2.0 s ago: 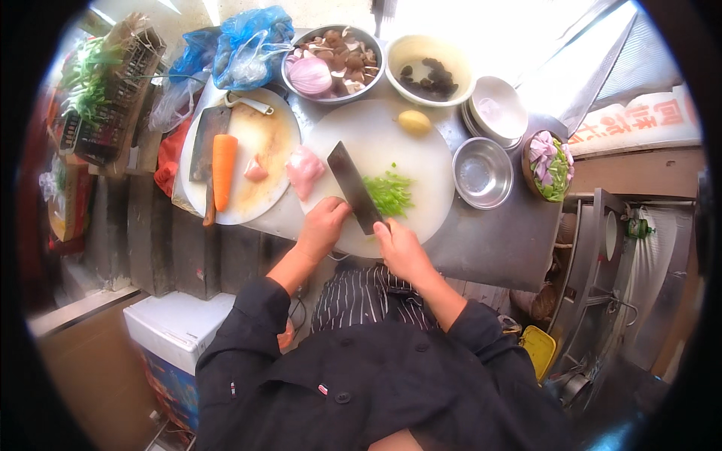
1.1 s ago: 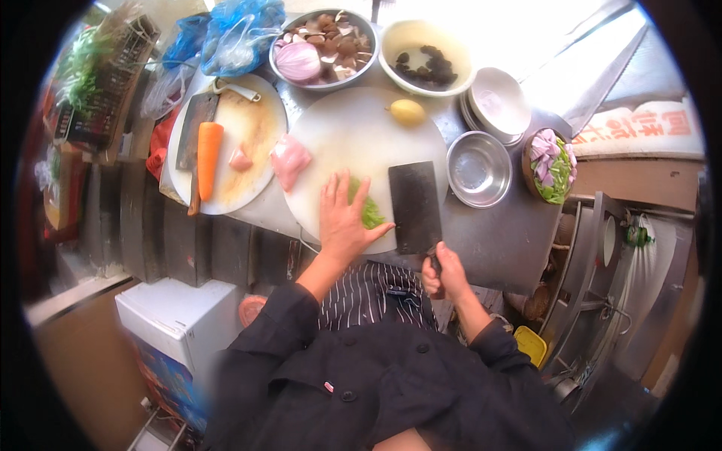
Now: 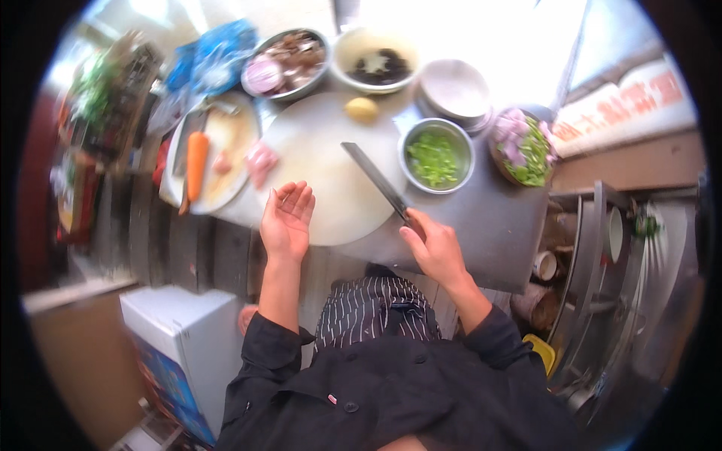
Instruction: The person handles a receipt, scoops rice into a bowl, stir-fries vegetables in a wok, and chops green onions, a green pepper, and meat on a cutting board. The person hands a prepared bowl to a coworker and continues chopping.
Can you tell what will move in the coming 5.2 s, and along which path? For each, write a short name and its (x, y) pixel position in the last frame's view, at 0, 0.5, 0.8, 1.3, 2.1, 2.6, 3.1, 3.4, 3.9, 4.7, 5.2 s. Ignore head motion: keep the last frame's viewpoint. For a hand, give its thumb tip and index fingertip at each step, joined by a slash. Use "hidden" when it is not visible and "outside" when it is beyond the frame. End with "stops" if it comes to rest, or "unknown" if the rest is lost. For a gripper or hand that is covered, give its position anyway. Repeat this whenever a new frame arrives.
cleaver with dark wooden handle: (381, 186) (349, 175) stops
long green pepper: hidden hidden hidden (389, 149) (330, 299) (373, 382) (407, 416) (425, 419) (452, 411) (570, 378) (366, 296)
left hand: (272, 192)/(291, 185) (277, 320)/(272, 315) (319, 348)/(316, 347) (333, 339)/(329, 337) (336, 306)/(327, 299) (371, 385)/(376, 372) (416, 426)/(420, 416) (428, 424)/(433, 417) (450, 412)/(455, 408) (498, 415)/(527, 389) (377, 311)/(374, 294)
right hand: (406, 228)/(411, 216) (362, 305)/(358, 297) (402, 204)/(404, 203) (387, 155)/(392, 160) (350, 334)/(347, 320) (394, 386)/(402, 382) (428, 430)/(427, 434) (441, 431)/(439, 434) (468, 427)/(464, 425) (548, 372)/(545, 374) (380, 327)/(388, 297)

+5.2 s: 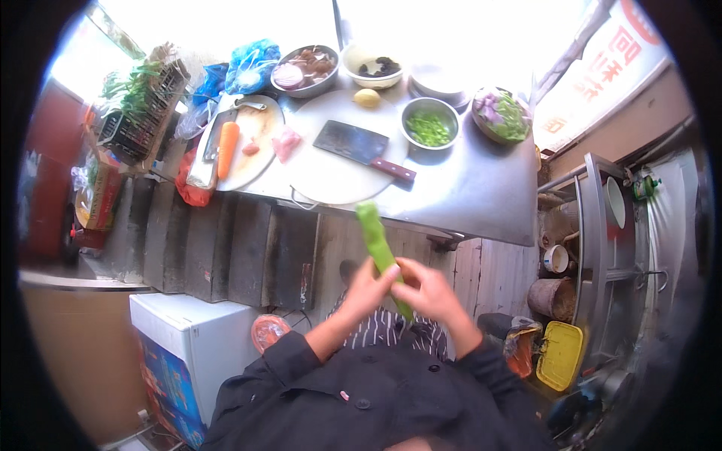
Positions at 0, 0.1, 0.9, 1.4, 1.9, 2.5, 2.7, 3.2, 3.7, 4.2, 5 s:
cleaver with dark wooden handle: (358, 145) (358, 145) (390, 163) (363, 147) (340, 177) (326, 184) (358, 151) (384, 139) (377, 141) (357, 129) (353, 138)
long green pepper: (382, 257) (326, 219) (324, 171) (345, 172) (349, 167) (347, 159) (352, 167) (331, 167) (321, 166) stops
left hand: (394, 270)/(390, 259) (337, 226)/(337, 223) (313, 186)/(311, 162) (332, 188)/(331, 163) (308, 195)/(308, 186) (314, 191)/(309, 176) (315, 197)/(310, 178) (306, 190)/(304, 166) (350, 172)/(355, 154) (350, 170)/(357, 156) (346, 174)/(347, 154)
right hand: (399, 287)/(404, 258) (394, 211)/(401, 189) (406, 189)/(409, 205) (381, 171)/(385, 185) (357, 195)/(363, 205) (345, 204)/(349, 209) (376, 178)/(382, 189) (405, 175)/(412, 165) (399, 168)/(402, 172) (380, 153)/(385, 161) (372, 161)/(379, 167)

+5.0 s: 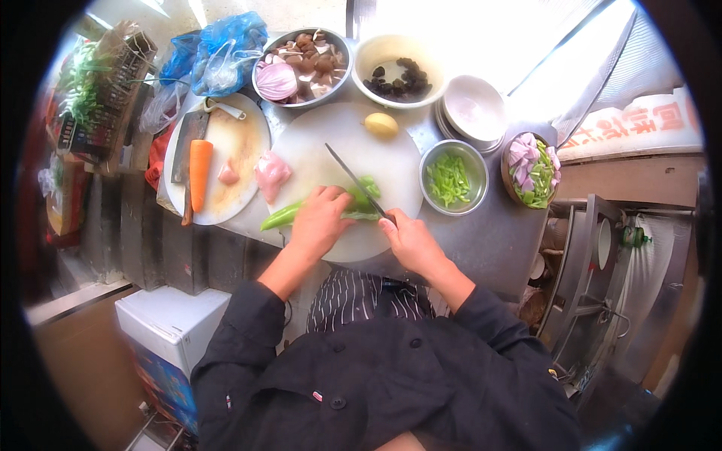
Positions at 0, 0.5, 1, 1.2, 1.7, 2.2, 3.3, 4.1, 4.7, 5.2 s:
cleaver with dark wooden handle: (361, 187) (358, 189) (358, 188) (351, 187) (350, 194) (342, 195) (331, 206) (325, 215) (338, 213) (334, 211)
long green pepper: (311, 209) (309, 213) (306, 214) (305, 216) (301, 217) (297, 222) (296, 232) (294, 235) (315, 227) (321, 225)
left hand: (347, 221)/(350, 198) (342, 221)/(349, 201) (344, 226)/(348, 202) (344, 229)/(347, 204) (345, 230)/(344, 207) (340, 233)/(338, 208) (322, 234)/(324, 213) (321, 238)/(319, 216) (312, 236)/(317, 219) (319, 234)/(323, 217)
right hand: (381, 220)/(386, 217) (384, 226)/(389, 223) (379, 224)/(386, 223) (378, 223)/(385, 225) (372, 225)/(382, 226) (365, 228)/(375, 230) (355, 234)/(367, 236) (349, 239)/(360, 241) (360, 243)/(373, 246) (355, 241)/(369, 245)

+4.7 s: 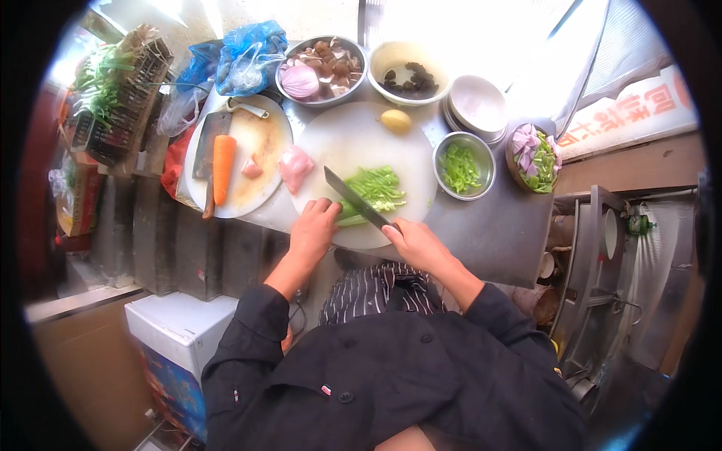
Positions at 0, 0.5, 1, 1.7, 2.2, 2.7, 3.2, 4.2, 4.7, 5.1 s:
cleaver with dark wooden handle: (359, 202) (355, 200) (346, 196) (389, 190) (376, 201) (383, 210) (447, 192) (504, 193) (405, 212) (391, 207)
long green pepper: (335, 220) (341, 217) (341, 217) (235, 160) (238, 170) stops
pile of sliced green pepper: (376, 191) (376, 191) (376, 191) (376, 191) (362, 197) (368, 198) (455, 172) stops
large piece of raw pink meat: (296, 167) (296, 167) (296, 167) (296, 167) (296, 167) (296, 167) (296, 167) (296, 167) (296, 162) (352, 198)
left hand: (333, 228)/(338, 211) (340, 225)/(344, 208) (342, 226)/(340, 209) (249, 165)/(233, 150) (373, 226)/(356, 168) (382, 212)/(368, 178) (463, 178)/(450, 151) (328, 190)/(325, 177) (298, 170)/(290, 146) (353, 211)/(346, 182)
right hand: (381, 228)/(393, 234) (376, 226)/(388, 232) (373, 222)/(383, 228) (408, 235)/(413, 233) (386, 244)/(399, 232) (380, 246)/(386, 254) (443, 230)/(439, 232) (503, 234)/(509, 223) (417, 255)/(419, 257) (401, 249)/(405, 238)

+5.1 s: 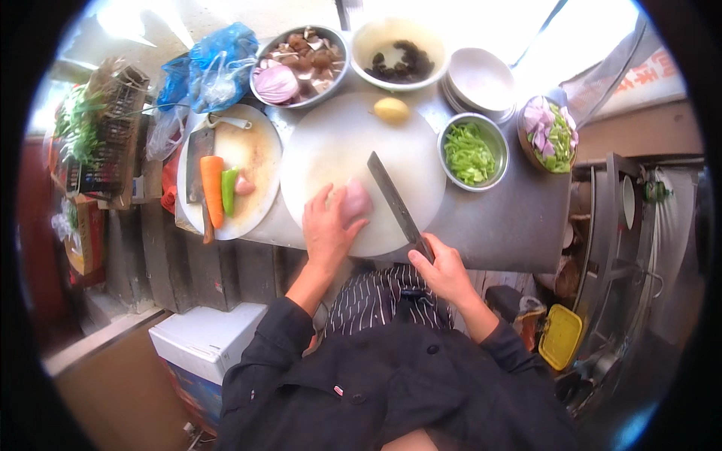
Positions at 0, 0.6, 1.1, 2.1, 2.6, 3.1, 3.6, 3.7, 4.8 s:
cleaver with dark wooden handle: (397, 206) (358, 205) (355, 192) (368, 204) (375, 199) (353, 187) (348, 179) (341, 171) (374, 202)
left hand: (357, 214)/(344, 185) (354, 212)/(355, 190) (347, 200)/(352, 188) (354, 204)/(350, 192) (349, 201)/(346, 190) (355, 203)/(348, 196) (349, 199)/(348, 189) (349, 199)/(347, 189) (341, 197)/(337, 186)
right hand: (412, 252)/(416, 237) (381, 250)/(388, 236) (380, 239)/(383, 229) (391, 244)/(396, 242) (399, 239)/(403, 239) (381, 229)/(386, 228) (367, 217)/(375, 218) (366, 216)/(373, 219) (400, 236)/(402, 243)

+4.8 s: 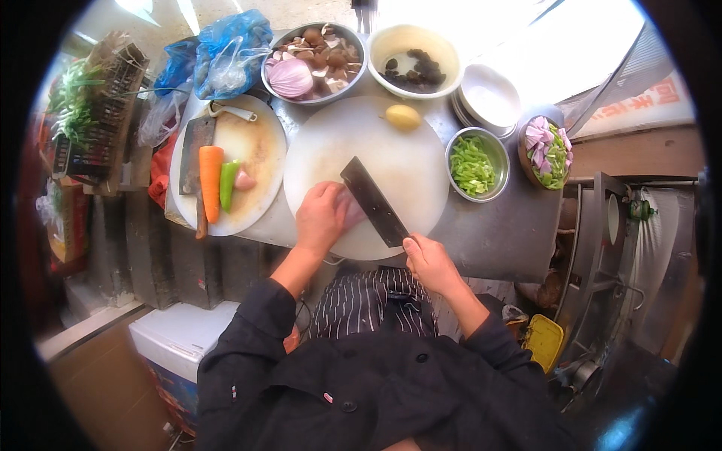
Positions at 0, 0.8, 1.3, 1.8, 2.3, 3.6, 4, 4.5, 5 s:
cleaver with dark wooden handle: (377, 206) (347, 185) (360, 207) (373, 205) (347, 197) (350, 203) (358, 214) (340, 199) (355, 208)
left hand: (344, 199)/(341, 188) (345, 204)/(342, 198) (344, 206)/(343, 197) (340, 205)/(339, 196) (341, 208)/(340, 201) (338, 206)/(337, 202) (338, 214)/(337, 203) (339, 216)/(338, 205) (336, 211)/(325, 199)
right hand: (402, 241)/(402, 249) (371, 227)/(373, 216) (387, 251)/(390, 250) (398, 242)/(400, 246) (369, 233)/(377, 234) (370, 240)/(378, 242) (382, 259)/(386, 260) (357, 235)/(366, 239) (377, 246)/(385, 254)

